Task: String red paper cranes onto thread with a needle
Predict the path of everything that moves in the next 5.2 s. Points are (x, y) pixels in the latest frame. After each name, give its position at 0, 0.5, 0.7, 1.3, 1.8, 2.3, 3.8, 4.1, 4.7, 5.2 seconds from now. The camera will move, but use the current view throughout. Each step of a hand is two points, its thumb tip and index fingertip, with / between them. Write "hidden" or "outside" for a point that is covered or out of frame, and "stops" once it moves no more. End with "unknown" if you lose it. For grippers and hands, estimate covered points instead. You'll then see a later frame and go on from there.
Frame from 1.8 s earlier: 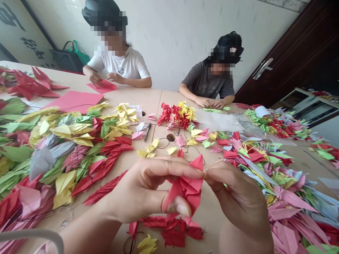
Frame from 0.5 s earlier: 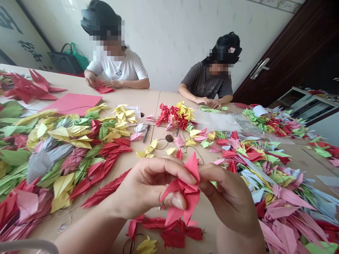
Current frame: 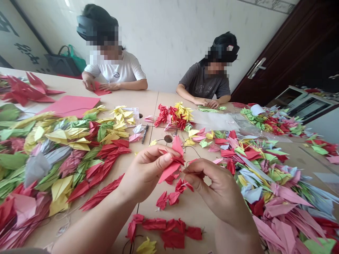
red paper crane: (174, 161) (180, 163) (179, 161) (181, 162) (186, 180) (193, 174) (179, 206) (185, 200) (183, 198) (176, 204)
red paper crane: (174, 198) (174, 198) (174, 198) (174, 198) (174, 198) (174, 198) (174, 198) (197, 185) (184, 161) (159, 154)
needle with white thread: (183, 171) hidden hidden hidden hidden (216, 158) (235, 176) (222, 185) (205, 173) (180, 180)
string of red paper cranes: hidden hidden hidden hidden hidden hidden (159, 187) (159, 187) (166, 196) (158, 199)
left hand: (178, 155)/(178, 157) (184, 161)/(186, 162) (182, 155)/(183, 163) (185, 159)/(184, 164) (194, 175)/(189, 182) (193, 172)/(187, 180) (191, 210)/(191, 208) (190, 188)/(196, 186) (186, 157)/(184, 156) (161, 150)/(173, 147)
right hand: (184, 174)/(187, 179) (182, 172)/(185, 179) (183, 172)/(184, 176) (188, 167)/(193, 165) (190, 164)/(191, 171) (224, 144)/(219, 148) (233, 190)/(229, 192) (225, 194)/(219, 194) (204, 180)/(201, 183) (187, 186)/(182, 190)

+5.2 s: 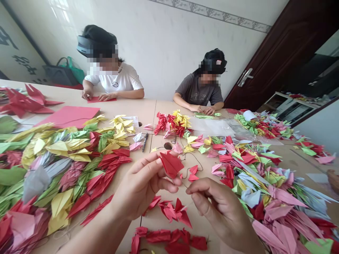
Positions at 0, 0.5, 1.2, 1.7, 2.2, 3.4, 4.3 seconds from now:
red paper crane: (181, 212) (180, 203) (180, 203) (181, 205) (182, 207) hidden hidden
red paper crane: (171, 164) (176, 164) (175, 165) (180, 175) (183, 179) (185, 176) (186, 171)
needle with white thread: (186, 187) (188, 186) (188, 186) (187, 187) (188, 188) hidden (190, 179)
string of red paper cranes: (165, 207) (162, 202) (162, 202) (165, 204) (168, 203) (170, 200) (173, 204)
left hand: (170, 160)/(179, 157) (168, 159)/(176, 161) (170, 168)/(176, 159) (178, 189)/(179, 170) (168, 170)/(190, 177) (188, 180)/(191, 170) (187, 169)/(187, 171)
right hand: (193, 193)/(188, 197) (194, 190)/(189, 194) (194, 189)/(190, 193) (192, 189)/(189, 195) (191, 188)/(188, 192) (190, 182)/(195, 178) (193, 184)/(194, 187)

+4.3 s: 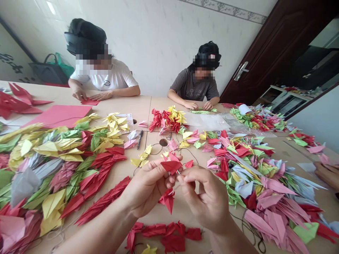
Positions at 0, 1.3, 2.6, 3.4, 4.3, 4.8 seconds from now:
red paper crane: (172, 167) (175, 173) (180, 190) (183, 192) (186, 193) (167, 208)
red paper crane: (188, 172) (188, 172) (188, 172) (188, 172) (182, 164) (161, 154)
needle with white thread: (180, 174) hidden (226, 148) (218, 169) (204, 167) (175, 187)
string of red paper cranes: (167, 199) (163, 198) hidden (169, 204) (165, 204) (156, 205)
left hand: (175, 164)/(176, 166) (179, 173)/(182, 184) (182, 186)/(177, 198) (187, 177)/(187, 170) (184, 163)/(177, 166) (164, 153)/(159, 160)
right hand: (183, 179)/(182, 182) (178, 183)/(182, 168) (221, 151)/(217, 153) (218, 167)/(217, 168) (204, 167)/(202, 170) (176, 199)/(172, 203)

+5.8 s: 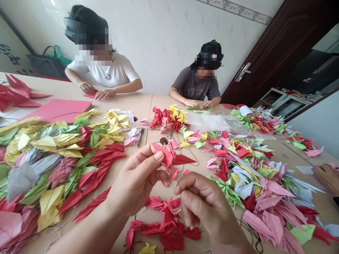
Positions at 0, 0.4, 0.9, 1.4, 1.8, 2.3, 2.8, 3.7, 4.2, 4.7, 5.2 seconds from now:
red paper crane: (171, 213) (171, 213) (175, 207) (172, 201) (171, 197) (171, 192) (170, 191) hidden hidden hidden hidden
red paper crane: (169, 157) (170, 157) (177, 168) (181, 180) (178, 167) (180, 168) (179, 165) (183, 175) (182, 176) (186, 179) (184, 181)
needle with white thread: (178, 184) (178, 184) (183, 182) (184, 181) (184, 181) hidden hidden hidden (184, 163) (199, 159) (216, 154)
string of red paper cranes: (158, 205) (158, 204) (158, 204) (159, 204) (158, 201) (157, 201) (158, 201) (161, 199) (164, 198) (164, 201) (164, 201)
left hand: (164, 154)/(165, 159) (164, 154)/(166, 159) (169, 173)/(173, 177) (179, 180)/(173, 179) (177, 165)/(169, 165) (180, 167)/(172, 166) (181, 165)/(170, 165) (184, 172)/(177, 171) (181, 174)/(177, 174) (179, 178)/(179, 176) (180, 177)/(181, 175)
right hand: (181, 192)/(175, 195) (182, 192)/(176, 196) (187, 188)/(181, 193) (183, 185)/(185, 187) (186, 191)/(194, 190) (187, 183)/(187, 188) (184, 177)/(187, 178) (189, 171)/(189, 162) (186, 164)/(183, 165) (201, 156)/(199, 157) (222, 149)/(220, 149)

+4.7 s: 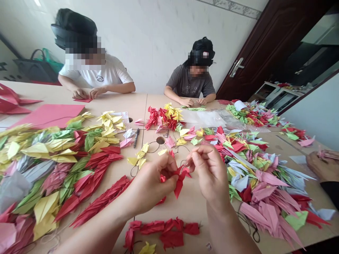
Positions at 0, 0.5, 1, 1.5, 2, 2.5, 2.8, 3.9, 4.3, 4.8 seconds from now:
red paper crane: (180, 177) (179, 179) (191, 184) (196, 194) (201, 191) (195, 195) (188, 189) (185, 183) (183, 185) hidden
needle with white thread: (191, 156) (207, 150) (235, 165) (210, 187) (209, 192) hidden hidden hidden hidden hidden
string of red paper cranes: (161, 200) (161, 200) (170, 191) (168, 189) (167, 190) (164, 192) (164, 191) (163, 189) stops
left hand: (173, 176)/(173, 175) (175, 175)/(175, 173) (183, 173)/(183, 162) (152, 205)/(155, 185) (143, 194)/(148, 183) (143, 196)/(148, 185) (142, 196)/(148, 186) stops
right hand: (193, 153)/(191, 155) (213, 144)/(212, 145) (235, 165)/(233, 164) (207, 190)/(206, 186) (208, 192)/(206, 196) (189, 193)/(190, 188) (191, 190)/(189, 193) (186, 182)/(186, 186) (179, 186)/(179, 182) (176, 191)/(175, 187)

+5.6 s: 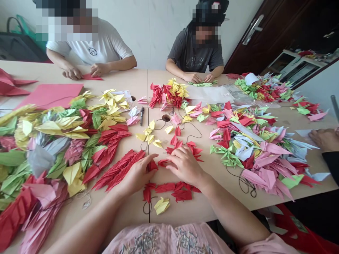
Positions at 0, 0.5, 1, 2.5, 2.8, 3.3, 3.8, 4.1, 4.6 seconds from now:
red paper crane: (191, 145) (191, 145) (191, 145) (162, 135) (161, 126) (165, 130) (181, 154) (181, 153) (180, 147)
needle with white thread: hidden hidden (195, 155) (209, 127) (184, 146) (180, 145) hidden hidden hidden
string of red paper cranes: (164, 163) (160, 167) (176, 162) (188, 166) (182, 168) (180, 164) (175, 165) (174, 164) (170, 162)
left hand: (153, 169)/(158, 156) (153, 170)/(159, 152) (149, 169)/(158, 154) (169, 125)/(170, 123) (160, 127)/(167, 125) (160, 124)/(167, 125) (181, 152)/(181, 136) (181, 150)/(181, 138) (182, 141)/(181, 135)
right hand: (167, 165)/(167, 161) (164, 167)/(164, 165) (199, 159)/(187, 155) (206, 140)/(203, 139) (190, 152)/(185, 150) (186, 151)/(180, 151) (186, 148)/(185, 154) (184, 145)/(186, 150) (188, 146)/(192, 144)

